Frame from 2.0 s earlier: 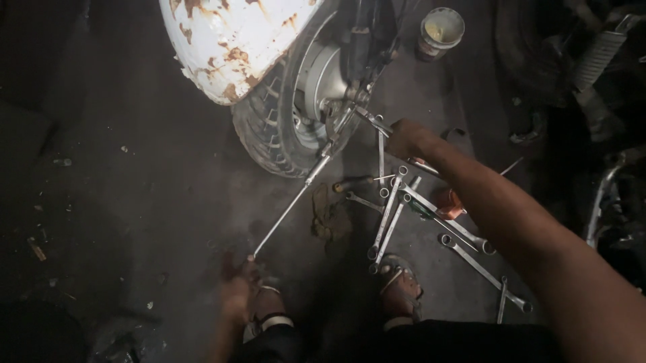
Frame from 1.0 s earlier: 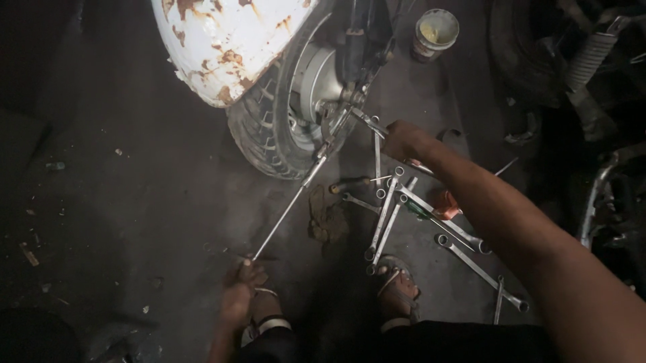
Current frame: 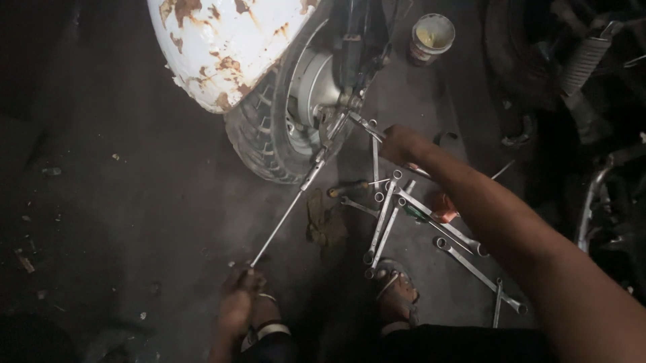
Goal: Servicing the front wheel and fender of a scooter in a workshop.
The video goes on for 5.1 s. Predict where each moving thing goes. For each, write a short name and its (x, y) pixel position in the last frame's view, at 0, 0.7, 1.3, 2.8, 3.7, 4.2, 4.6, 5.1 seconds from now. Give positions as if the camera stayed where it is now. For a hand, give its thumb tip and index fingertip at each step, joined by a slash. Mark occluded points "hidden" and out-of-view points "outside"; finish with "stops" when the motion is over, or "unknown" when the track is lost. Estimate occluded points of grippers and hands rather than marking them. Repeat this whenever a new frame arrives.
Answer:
T-handle socket wrench: (282, 222) (283, 221) (281, 219) (317, 220) stops
red-handled pliers: (380, 135) (382, 135) (381, 136) (411, 196) stops
rusty white scooter fender: (226, 46) (226, 46) (226, 46) (226, 46) outside outside outside outside
scooter front wheel: (288, 116) (288, 116) (288, 116) (288, 116) (288, 116) (290, 130) (282, 133) (269, 132)
left hand: (249, 270)/(253, 268) (246, 267)/(249, 266) (246, 266)/(252, 274) (276, 273)/(267, 268) (187, 33)/(196, 70) (177, 54)/(226, 62) (159, 43)/(213, 42) (144, 40)/(203, 31)
right hand: (383, 150)/(388, 153) (385, 152)/(390, 150) (385, 149)/(389, 151) (429, 182)/(424, 164) (339, 126)/(338, 122) (305, 133)/(308, 130) (279, 143)/(306, 122) (253, 128)/(299, 101)

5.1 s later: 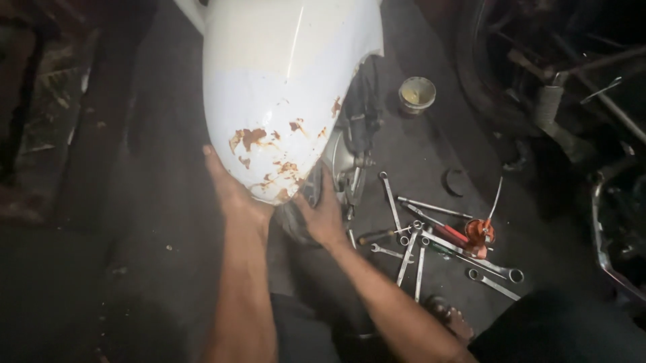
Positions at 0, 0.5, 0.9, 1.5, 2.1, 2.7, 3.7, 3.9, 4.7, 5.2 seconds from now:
rusty white scooter fender: (283, 89) (276, 94) (273, 89) (263, 91) (242, 73) (258, 44) (259, 54) (260, 60) (257, 62) (266, 88)
scooter front wheel: (313, 197) (308, 199) (306, 196) (299, 208) (297, 189) stops
left hand: (206, 151)/(244, 130) (204, 156)/(239, 133) (203, 148)/(240, 126) (202, 156)/(239, 140) (217, 126)/(253, 136) (252, 96)/(277, 104) (257, 125)/(279, 130) (259, 129)/(275, 127) (266, 127)/(283, 130) (245, 120)/(268, 117)
right hand: (293, 194)/(324, 161) (293, 183)/(317, 160) (295, 189)/(320, 163) (310, 178)/(321, 166) (286, 137)/(282, 133) (301, 91)/(288, 88) (307, 117)/(298, 114) (315, 122)/(297, 116) (316, 135)/(293, 123) (297, 147)/(286, 151)

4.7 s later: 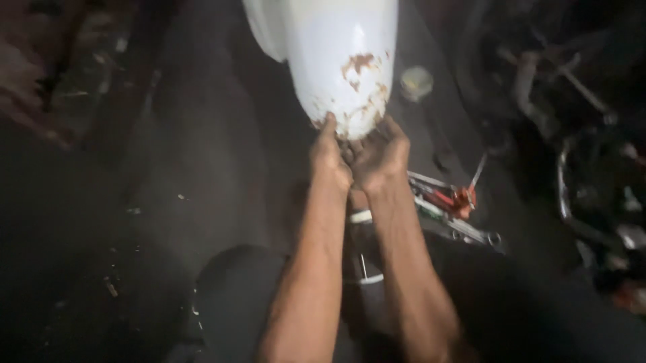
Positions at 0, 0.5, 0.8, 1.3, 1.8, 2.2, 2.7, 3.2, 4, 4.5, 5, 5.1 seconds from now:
offset ring spanner: (453, 221) (453, 221) (453, 221) (453, 221) (453, 221) (449, 209) (449, 153) (463, 138) hidden hidden hidden (409, 90)
rusty white scooter fender: (343, 48) (346, 71) (306, 93) (315, 97) (324, 102) (334, 107) (344, 98) (342, 81) (338, 7) outside outside outside
left hand: (331, 114)/(341, 119) (312, 106)/(325, 107) (267, 98)/(272, 110) unknown
right hand: (388, 120)/(362, 110) (368, 131)/(349, 138) (442, 131)/(428, 134) (410, 246)/(411, 247) (423, 235)/(422, 234) (411, 248)/(406, 236) (406, 167)/(405, 161) (391, 188)/(400, 167) unknown

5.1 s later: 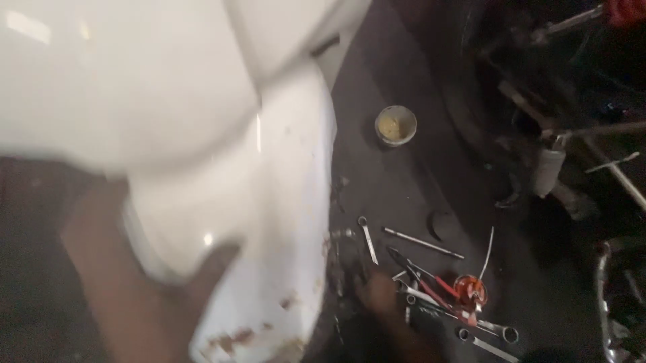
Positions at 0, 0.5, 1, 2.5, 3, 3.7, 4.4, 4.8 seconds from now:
offset ring spanner: (371, 287) (380, 341) (360, 302) (393, 323) (381, 317) (390, 277) (381, 312) (395, 286)
rusty white scooter fender: (257, 232) (240, 253) (257, 261) (296, 243) (300, 251) (299, 250) stops
left hand: (240, 245)/(152, 174) (203, 242)/(113, 209) (232, 242)/(135, 200) (259, 225)/(177, 182) (281, 223)/(187, 178) (283, 224)/(176, 183) (281, 221)/(180, 178) (282, 219)/(185, 180)
right hand: (353, 276)/(366, 260) (372, 243)/(381, 219) (354, 248)/(364, 232) (388, 231)/(392, 215) (372, 242)/(384, 224) (381, 230)/(389, 210) (368, 228)/(376, 214) (388, 235)/(390, 209)

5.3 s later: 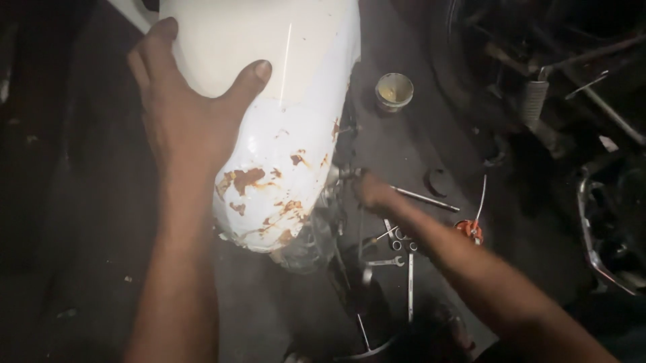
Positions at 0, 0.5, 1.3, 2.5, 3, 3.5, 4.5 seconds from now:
offset ring spanner: (362, 227) (387, 222) (381, 210) (368, 151) (372, 109) (386, 200) (384, 214)
right hand: (357, 190)/(357, 191) (374, 187)/(377, 168) (377, 178)/(377, 180) (367, 168)/(367, 153) (364, 140)/(368, 129) (373, 182)/(360, 181) (377, 197)/(371, 198)

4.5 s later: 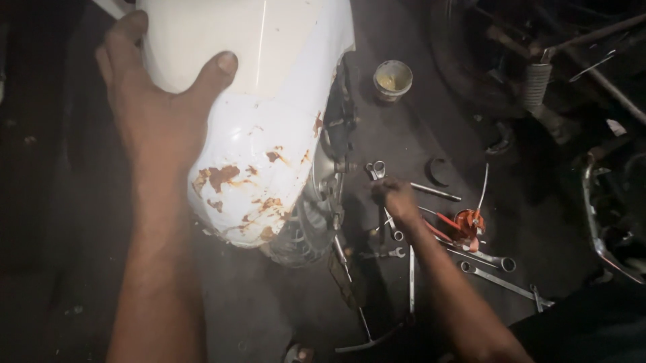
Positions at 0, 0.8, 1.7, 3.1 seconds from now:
offset ring spanner: (382, 207) (387, 267) stops
rusty white scooter fender: (254, 107) (255, 110) (249, 117) (262, 117)
steel axle nut: (351, 166) (355, 166) (345, 172) (374, 176)
left hand: (230, 65)/(141, 12) (231, 69)/(141, 19) (211, 93)/(150, 45) (230, 89)/(159, 36)
right hand: (375, 190)/(369, 191) (355, 160)/(355, 164) (345, 168)/(348, 174) (367, 175)/(365, 168)

